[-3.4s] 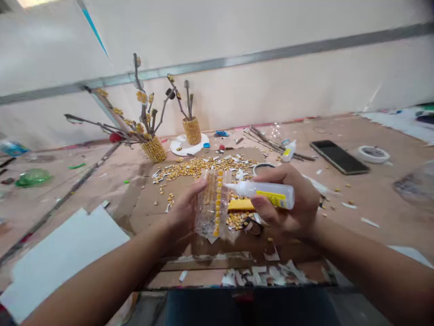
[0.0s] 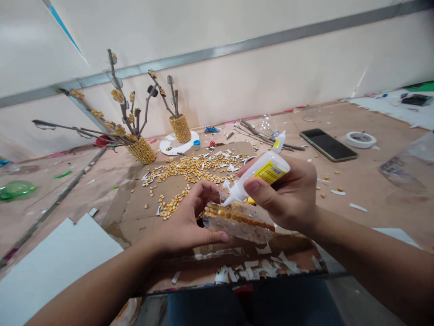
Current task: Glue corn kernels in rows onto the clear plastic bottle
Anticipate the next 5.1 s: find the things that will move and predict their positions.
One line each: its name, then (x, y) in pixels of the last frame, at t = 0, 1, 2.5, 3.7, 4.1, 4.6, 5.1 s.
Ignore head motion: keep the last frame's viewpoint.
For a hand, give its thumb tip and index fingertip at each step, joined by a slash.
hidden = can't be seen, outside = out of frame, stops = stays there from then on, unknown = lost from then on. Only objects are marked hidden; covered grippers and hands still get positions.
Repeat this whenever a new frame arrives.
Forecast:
white glue bottle with yellow label: (259, 177) (268, 176) (266, 176) (277, 175) (270, 174) (269, 173) (264, 175)
right hand: (239, 178)/(250, 193) (247, 175)/(260, 189) (255, 184)/(260, 188) (262, 170)/(262, 179) (256, 170)/(257, 175) (259, 180)/(251, 174) (258, 186)/(252, 177)

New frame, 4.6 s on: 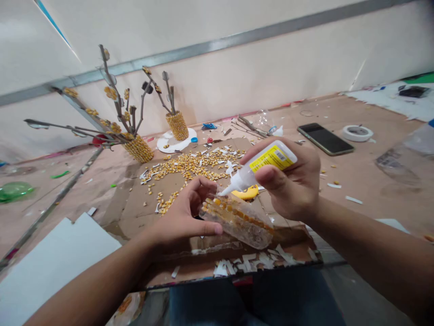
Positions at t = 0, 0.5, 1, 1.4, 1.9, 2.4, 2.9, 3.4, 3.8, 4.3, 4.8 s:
clear plastic bottle with a row of corn kernels: (237, 219) (238, 221) (239, 223) (240, 224) (240, 226) (239, 223) (235, 222) (240, 228) (241, 232) (232, 235) (232, 235)
white glue bottle with yellow label: (261, 167) (257, 169) (255, 174) (259, 177) (261, 189) (263, 168) (250, 158) (226, 174) (228, 177) (221, 183) (213, 183)
left hand: (225, 232)/(213, 193) (225, 233)/(213, 194) (225, 235)/(214, 196) (224, 235)/(215, 195) (225, 238)/(216, 196) (223, 232)/(216, 192) (223, 234)/(219, 197) (223, 241)/(227, 210) (225, 248)/(227, 208) (204, 221)/(211, 186) (217, 206)/(209, 198)
right hand: (251, 173)/(245, 168) (250, 179)/(246, 171) (241, 180)/(255, 181) (233, 185)/(255, 184) (237, 207)/(253, 199) (246, 161)/(249, 167) (223, 177)/(240, 164) (213, 192)/(218, 179) (214, 196)/(223, 183) (212, 204)/(227, 192) (208, 203)/(225, 200)

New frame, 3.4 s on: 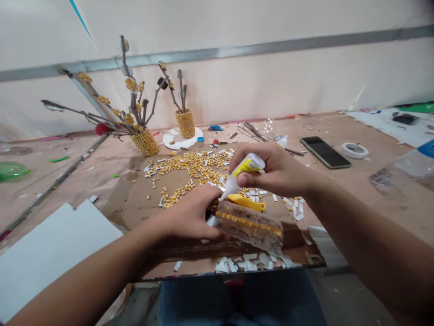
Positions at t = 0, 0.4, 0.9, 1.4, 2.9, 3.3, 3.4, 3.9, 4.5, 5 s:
white glue bottle with yellow label: (243, 173) (244, 177) (238, 181) (231, 180) (235, 187) (237, 190) (236, 190) (236, 190) (238, 174) (236, 179)
left hand: (228, 237)/(233, 209) (230, 245)/(233, 207) (219, 216)/(223, 184) (235, 202)/(227, 194) (225, 196)/(221, 198) unknown
right hand: (230, 189)/(234, 177) (230, 193)/(238, 182) (228, 200)/(242, 191) (224, 199)/(241, 198) (234, 193)/(240, 196) (236, 195)/(244, 198) (236, 195)/(244, 198) (232, 197)/(244, 199) (235, 192)/(242, 169) (235, 199)/(241, 172)

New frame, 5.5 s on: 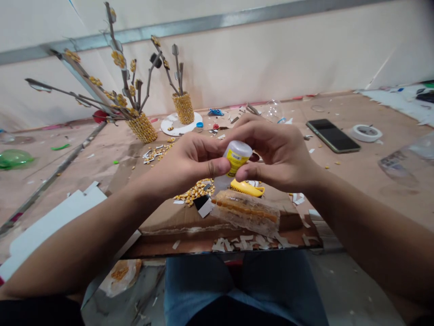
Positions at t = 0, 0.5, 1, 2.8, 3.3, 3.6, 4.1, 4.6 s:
white glue bottle with yellow label: (232, 161) (236, 173) (237, 173) (233, 181) (231, 188) (233, 188) (234, 195) (236, 189)
left hand: (249, 169)/(248, 173) (247, 189)/(237, 189) (250, 187)/(241, 193) unknown
right hand: (231, 186)/(225, 153) (230, 199)/(225, 178) (222, 201)/(235, 181) (216, 206)/(240, 191) (213, 210)/(237, 197) (214, 209)/(237, 196) (217, 213)/(236, 202) (223, 205)/(234, 197)

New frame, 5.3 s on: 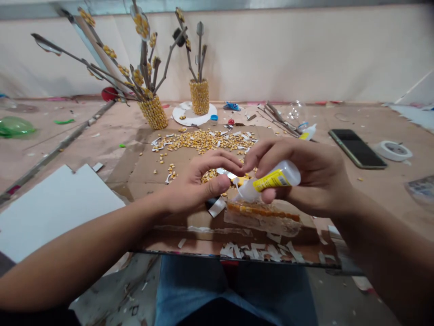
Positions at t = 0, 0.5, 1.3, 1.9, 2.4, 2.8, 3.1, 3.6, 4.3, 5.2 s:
clear plastic bottle with a row of corn kernels: (262, 216) (262, 216) (262, 216) (262, 216) (260, 214) (261, 212) (261, 211) (260, 210) (257, 194) (257, 197)
white glue bottle with yellow label: (269, 182) (258, 178) (282, 176) (272, 177) (264, 178) (267, 178) (268, 179) (267, 180) (289, 176) (285, 170)
left hand: (241, 189)/(244, 181) (263, 198)/(260, 188) (236, 239)/(251, 172) (254, 202)/(258, 186) (236, 229)/(235, 194) (235, 224)/(234, 193) (236, 225)/(234, 193) (236, 224)/(231, 193) (233, 209)/(226, 181) (230, 211)/(227, 185)
right hand: (252, 200)/(259, 182) (238, 204)/(269, 182) (249, 189)/(303, 192) (232, 199)/(277, 202) (230, 194)/(275, 202) (234, 184)/(282, 198) (237, 183)/(281, 197) (237, 193)/(273, 200) (247, 183)/(294, 192) (246, 175)/(297, 190)

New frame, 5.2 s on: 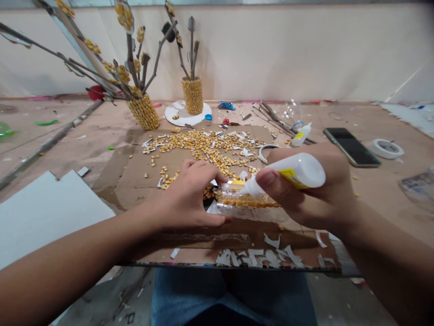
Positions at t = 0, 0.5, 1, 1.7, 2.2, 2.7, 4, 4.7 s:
clear plastic bottle with a row of corn kernels: (254, 201) (257, 204) stops
white glue bottle with yellow label: (285, 176) (299, 171) (311, 185) (294, 178) (287, 181) (272, 174) (276, 176) (274, 179)
right hand: (242, 181)/(298, 197) (252, 168)/(271, 174) (253, 251)/(295, 184) (269, 232)/(283, 189) (242, 227)/(269, 189) (252, 216)/(265, 182) (247, 204)/(274, 188) (248, 200)/(271, 193)

